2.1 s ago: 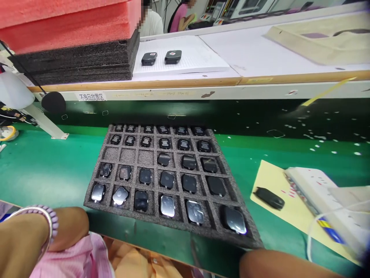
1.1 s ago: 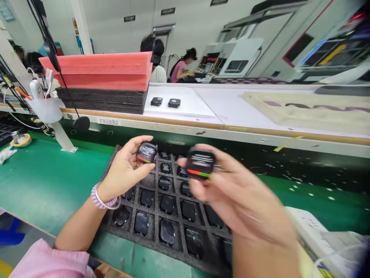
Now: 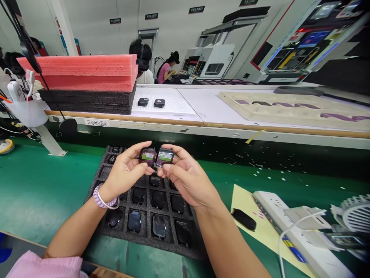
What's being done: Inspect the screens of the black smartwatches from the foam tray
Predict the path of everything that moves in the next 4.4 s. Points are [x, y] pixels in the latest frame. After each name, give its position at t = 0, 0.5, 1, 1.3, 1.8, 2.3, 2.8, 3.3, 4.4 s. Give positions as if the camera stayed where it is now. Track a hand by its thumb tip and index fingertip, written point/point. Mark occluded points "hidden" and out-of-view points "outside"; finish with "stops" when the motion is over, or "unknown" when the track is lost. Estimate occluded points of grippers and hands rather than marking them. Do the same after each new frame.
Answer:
black smartwatch: [147, 157] [151, 158] [149, 156] [140, 150] [140, 137] [160, 81] [171, 75] [157, 83] [150, 155]
black smartwatch: [165, 158] [167, 158] [165, 156] [170, 152] [185, 139] [215, 87] [229, 82] [220, 92] [176, 155]
left hand: [150, 165]/[152, 143] [149, 161]/[154, 144] [147, 163]/[151, 142] [143, 159]/[144, 136] [145, 149]/[144, 123] [166, 105]/[164, 58] [169, 101]/[175, 49] [166, 99]/[158, 61] [158, 158]/[154, 140]
right hand: [161, 165]/[162, 148] [160, 162]/[164, 149] [160, 163]/[162, 147] [167, 159]/[170, 142] [181, 147]/[186, 129] [212, 103]/[216, 71] [218, 101]/[225, 67] [214, 107]/[219, 74] [177, 161]/[174, 142]

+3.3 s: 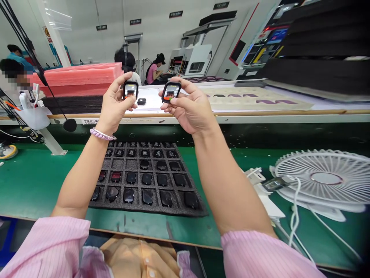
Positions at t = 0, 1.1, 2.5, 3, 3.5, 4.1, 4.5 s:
black smartwatch: [130, 90] [132, 136] hidden [109, 156] [106, 163] stops
black smartwatch: [171, 93] [151, 137] hidden [129, 159] [120, 163] stops
left hand: [139, 99]/[132, 75] [139, 139]/[137, 129] unknown
right hand: [168, 102]/[170, 81] [151, 140]/[150, 128] unknown

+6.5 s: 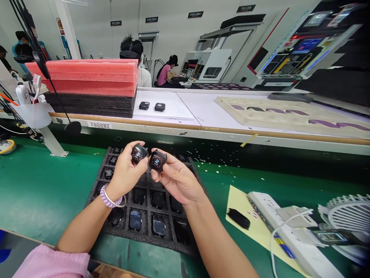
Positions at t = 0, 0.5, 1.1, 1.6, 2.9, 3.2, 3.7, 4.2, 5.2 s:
black smartwatch: [139, 154] [139, 154] [140, 155] [141, 155] [148, 155] [148, 156] [140, 153] stops
black smartwatch: [157, 161] [157, 160] [159, 161] [159, 160] [165, 158] [164, 158] [157, 158] stops
right hand: [162, 165]/[154, 151] [163, 165]/[154, 151] [164, 166]/[155, 151] [165, 166]/[156, 151] [163, 160]/[162, 148] stops

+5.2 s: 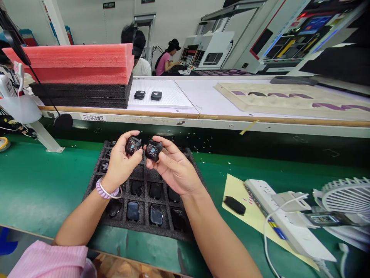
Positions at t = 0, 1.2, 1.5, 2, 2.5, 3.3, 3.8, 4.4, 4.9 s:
black smartwatch: [133, 145] [133, 145] [134, 146] [135, 146] [141, 143] [142, 148] [143, 149] stops
left hand: [143, 150]/[139, 134] [143, 150]/[139, 134] [144, 150]/[140, 134] [144, 150]/[140, 135] [142, 146]/[140, 131] [143, 152]/[143, 139] [146, 151]/[143, 140] [144, 147]/[144, 140] [144, 152]/[146, 140]

